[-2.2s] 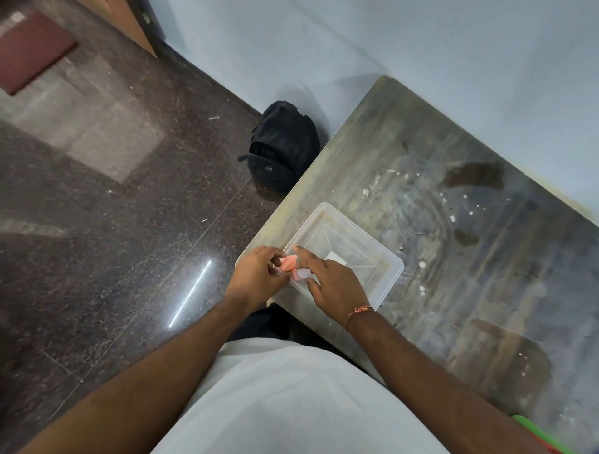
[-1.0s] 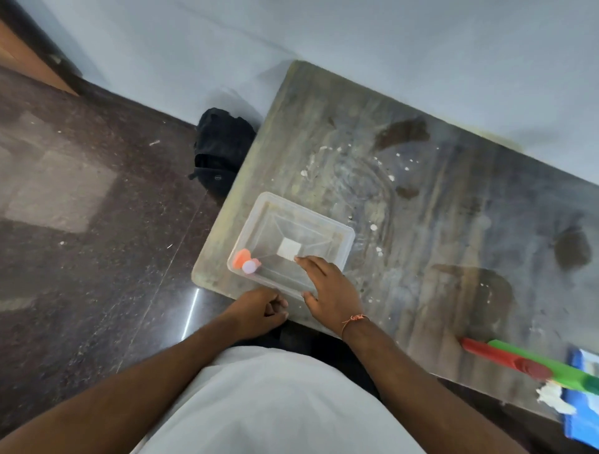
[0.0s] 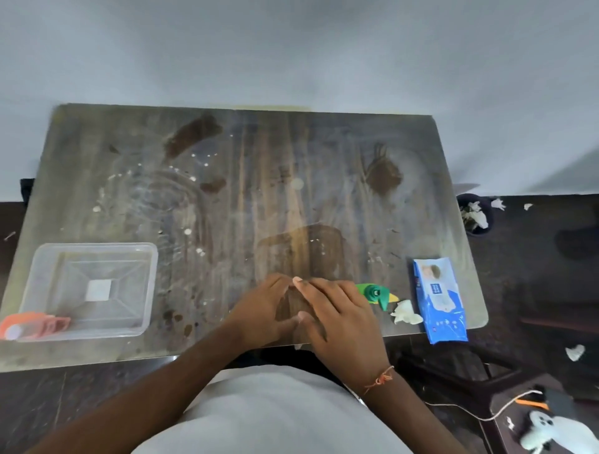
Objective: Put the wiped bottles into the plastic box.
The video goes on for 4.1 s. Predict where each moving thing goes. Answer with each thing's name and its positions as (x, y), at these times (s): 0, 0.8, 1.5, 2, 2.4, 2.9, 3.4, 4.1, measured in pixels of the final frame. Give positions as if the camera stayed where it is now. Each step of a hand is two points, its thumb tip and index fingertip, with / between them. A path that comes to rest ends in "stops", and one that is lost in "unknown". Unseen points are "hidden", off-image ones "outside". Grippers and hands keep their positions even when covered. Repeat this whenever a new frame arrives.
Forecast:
red bottle: (325, 301) (325, 301) (297, 301) (193, 310) (91, 323) (47, 327) (54, 320) (41, 323)
green pump bottle: (371, 294) (371, 294) (340, 296) (249, 287) (149, 299) (99, 306) (94, 306) (76, 316)
left hand: (304, 316)/(299, 286) (333, 319)/(328, 279) (302, 309)/(300, 289) (195, 321)/(191, 304) (96, 333)/(86, 316) (43, 331)/(44, 318) (57, 326)/(42, 314) (49, 326)/(32, 316)
right hand: (307, 310)/(303, 278) (369, 312)/(377, 267) (351, 307)/(347, 282) (247, 300)/(239, 276) (126, 311)/(117, 288) (83, 310)/(54, 295) (78, 308)/(49, 296) (54, 316)/(32, 308)

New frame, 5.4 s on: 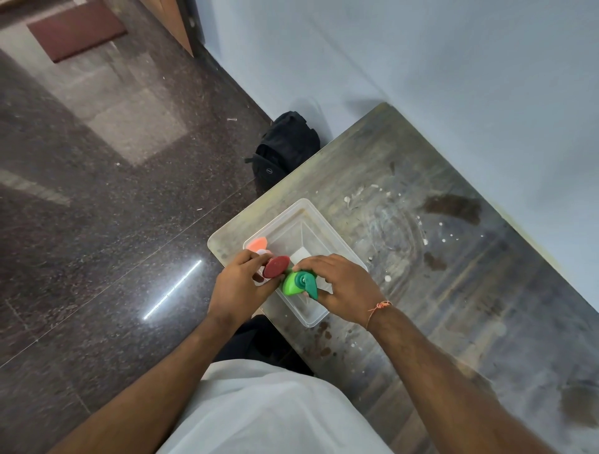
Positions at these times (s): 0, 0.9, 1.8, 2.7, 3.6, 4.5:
yellow tube: hidden hidden hidden outside (447, 426) (315, 305)
left hand: (283, 279)/(276, 257) (283, 316)/(270, 313) outside/(457, 438) outside (452, 439)/(452, 415) (307, 317)/(311, 300)
right hand: (303, 291)/(297, 266) (325, 305)/(324, 272) outside/(522, 450) outside (467, 442)/(467, 428) (329, 316)/(326, 305)

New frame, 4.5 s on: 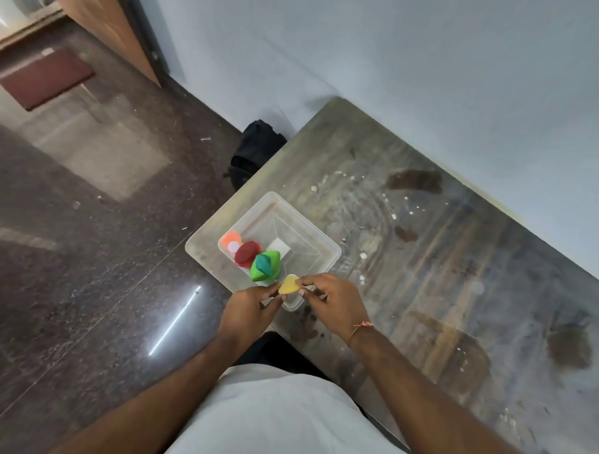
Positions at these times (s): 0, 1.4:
yellow tube: (290, 285) (278, 283)
left hand: (282, 297)/(285, 280) (272, 291)/(270, 285)
right hand: (303, 291)/(298, 282) (287, 287)/(281, 276)

